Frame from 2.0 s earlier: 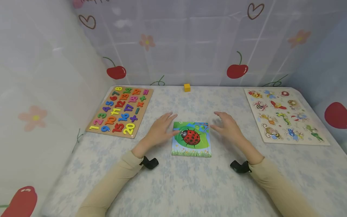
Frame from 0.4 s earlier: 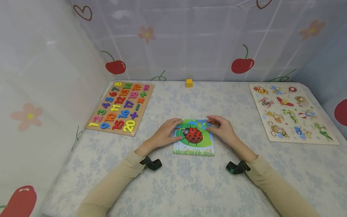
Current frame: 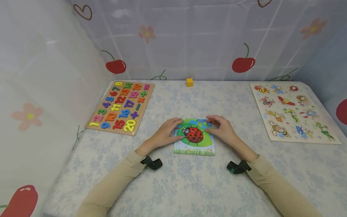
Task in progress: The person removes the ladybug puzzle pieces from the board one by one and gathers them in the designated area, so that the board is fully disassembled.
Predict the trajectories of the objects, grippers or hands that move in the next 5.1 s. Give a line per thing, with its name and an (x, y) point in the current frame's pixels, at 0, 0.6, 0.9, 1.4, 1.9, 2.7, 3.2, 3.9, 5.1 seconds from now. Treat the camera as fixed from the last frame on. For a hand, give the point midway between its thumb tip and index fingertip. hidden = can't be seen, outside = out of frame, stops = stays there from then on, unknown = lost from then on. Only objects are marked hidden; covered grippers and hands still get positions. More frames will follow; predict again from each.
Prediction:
blue and green corner jigsaw piece: (204, 126) (204, 126) (204, 126) (204, 126) (204, 126) (204, 126) (204, 125) (204, 124) (241, 115)
right hand: (207, 124) (206, 123) (206, 123) (205, 124) (206, 123) (206, 123) (206, 121) (210, 118) (247, 108)

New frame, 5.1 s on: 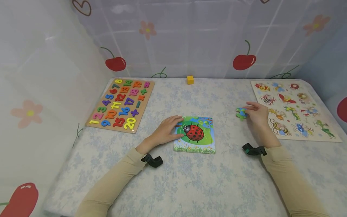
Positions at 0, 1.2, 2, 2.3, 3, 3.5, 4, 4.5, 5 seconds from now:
blue, green and red edge jigsaw piece: (194, 125) (194, 125) (194, 122) (195, 122) (195, 122) (195, 122) (195, 122) (201, 119) (218, 111)
right hand: (247, 106) (205, 120) (202, 122) (202, 121) (202, 123) (202, 122) (202, 122) (210, 115) (227, 108)

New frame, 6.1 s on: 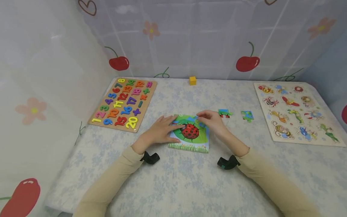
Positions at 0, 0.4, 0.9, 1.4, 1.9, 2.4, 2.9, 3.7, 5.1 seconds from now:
green corner jigsaw piece with ladybug eyes: (181, 122) (175, 121) (175, 122) (175, 121) (176, 121) (182, 115) (208, 113) stops
right hand: (199, 116) (182, 118) (179, 117) (179, 116) (178, 116) (186, 111) (211, 108) (211, 109) (199, 130)

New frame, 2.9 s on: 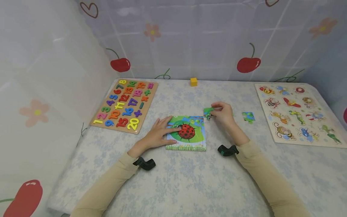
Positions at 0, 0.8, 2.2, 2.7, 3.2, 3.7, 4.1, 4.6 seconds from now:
right hand: (212, 109) (212, 110) (200, 132) (199, 132) (200, 131) (201, 130) stops

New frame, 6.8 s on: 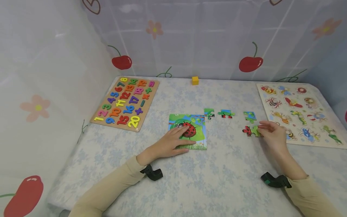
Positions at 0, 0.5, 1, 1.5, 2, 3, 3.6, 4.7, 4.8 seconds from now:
red jigsaw piece with black spots: (188, 131) (188, 131) (188, 131) (186, 130) (186, 130) (221, 126) (230, 129) stops
right hand: (260, 125) (248, 124) (201, 128) (190, 129) (190, 129) (225, 122) (236, 123) (181, 129) (181, 129)

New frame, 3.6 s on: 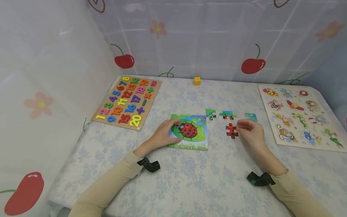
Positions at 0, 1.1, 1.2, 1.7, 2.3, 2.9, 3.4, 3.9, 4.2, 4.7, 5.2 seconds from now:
green jigsaw piece with ladybug chin: (178, 130) (178, 131) (178, 131) (179, 128) (185, 121) (214, 128) stops
right hand: (238, 124) (182, 129) (182, 129) (182, 127) (191, 121) (222, 123) (220, 124) (205, 134) (202, 139) (202, 137) (205, 134)

